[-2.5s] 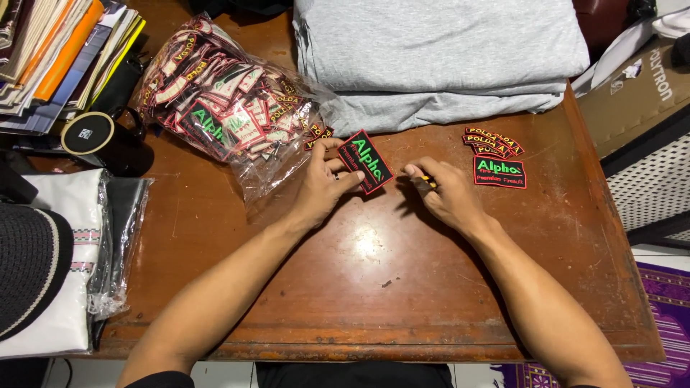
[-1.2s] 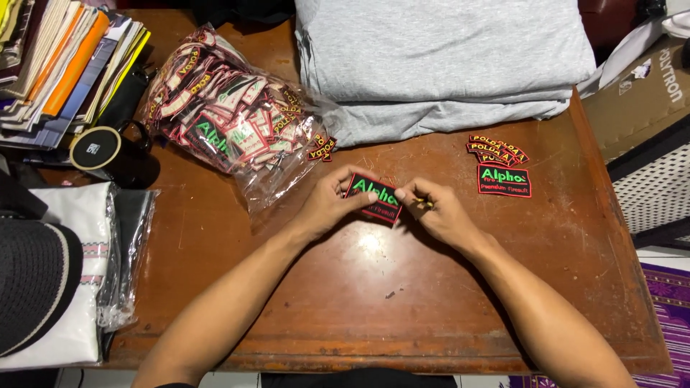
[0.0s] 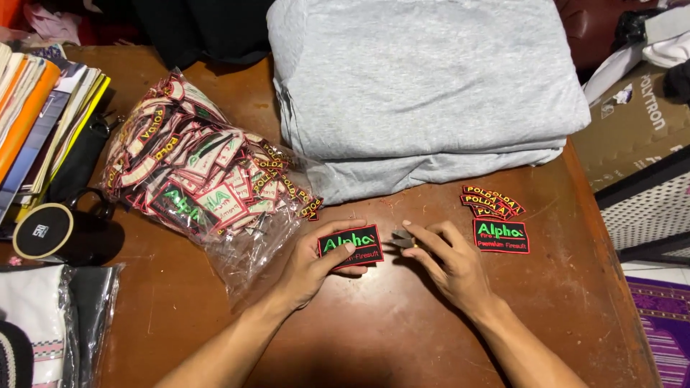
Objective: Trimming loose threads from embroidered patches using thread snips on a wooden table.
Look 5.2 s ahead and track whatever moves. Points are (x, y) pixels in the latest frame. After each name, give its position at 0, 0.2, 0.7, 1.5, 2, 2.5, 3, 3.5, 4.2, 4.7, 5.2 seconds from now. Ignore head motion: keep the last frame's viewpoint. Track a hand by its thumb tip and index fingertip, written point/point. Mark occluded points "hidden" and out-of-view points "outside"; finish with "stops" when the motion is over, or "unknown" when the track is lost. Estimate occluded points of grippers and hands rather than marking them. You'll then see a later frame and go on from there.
black embroidered Alpha patch: (351, 247) (351, 245) (352, 237) (358, 231) (353, 221) (361, 213) (357, 202) (366, 219) (374, 226) (374, 227) (375, 232)
yellow-handled thread snips: (408, 239) (407, 236) (407, 224) (407, 231) (403, 214) (406, 210) (398, 211) stops
left hand: (356, 246)/(364, 222) (358, 245)/(364, 221) (368, 243)/(370, 214) (372, 234)/(377, 208) (363, 218)/(372, 197) (368, 209)/(380, 188) (364, 200)/(360, 197) (373, 214)/(374, 186) (374, 211)/(376, 204) (371, 213)/(373, 204) (373, 216)/(373, 209)
right hand: (406, 250)/(406, 229) (407, 247)/(407, 225) (406, 233)/(404, 212) (411, 239)/(406, 220) (405, 223)/(401, 205) (406, 219)/(401, 203) (400, 222)/(398, 202) (398, 218)/(400, 199) (404, 218)/(401, 201) stops

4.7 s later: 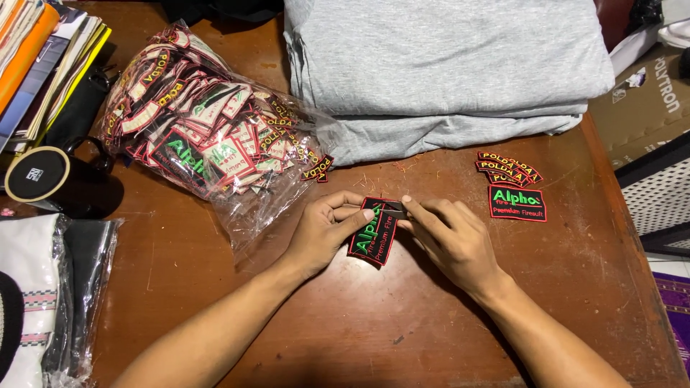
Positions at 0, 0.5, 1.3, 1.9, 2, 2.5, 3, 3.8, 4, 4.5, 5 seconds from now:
black embroidered Alpha patch: (374, 231) (376, 235) (379, 236) (378, 237) (378, 237) (375, 231) (378, 245) (380, 245) (381, 247) (369, 244) (389, 203)
yellow-handled thread snips: (403, 210) (404, 213) (402, 214) (402, 214) (402, 214) (430, 188) (417, 239) (439, 199) (433, 212) (420, 232) (451, 205)
right hand: (409, 221)/(403, 203) (409, 220)/(401, 200) (411, 221)/(402, 205) (409, 222)/(403, 207) (410, 221)/(404, 208) (435, 194)/(430, 177) (403, 238)/(398, 222) (430, 205)/(426, 193) (418, 213)/(409, 202) (400, 241)/(399, 239) (419, 208)/(422, 208)

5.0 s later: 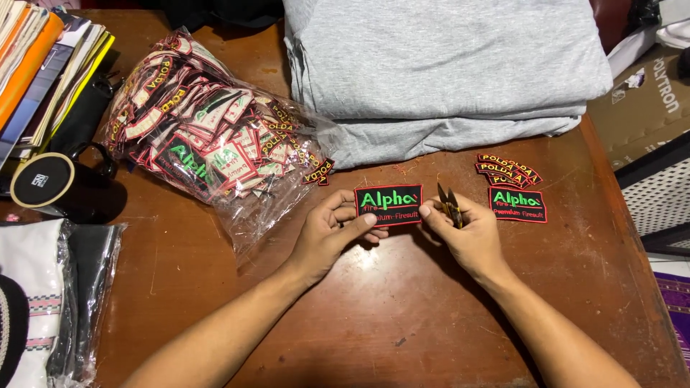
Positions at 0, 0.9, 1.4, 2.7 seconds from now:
black embroidered Alpha patch: (388, 206) (393, 230) (396, 239) (400, 244)
yellow-handled thread snips: (450, 207) (410, 221) stops
left hand: (374, 218)/(372, 203) (380, 226)/(388, 220) (379, 228)/(390, 224) (379, 232)/(392, 230)
right hand: (419, 210)/(422, 210) (405, 229)/(401, 205) (408, 229)/(401, 210) (410, 228)/(403, 217)

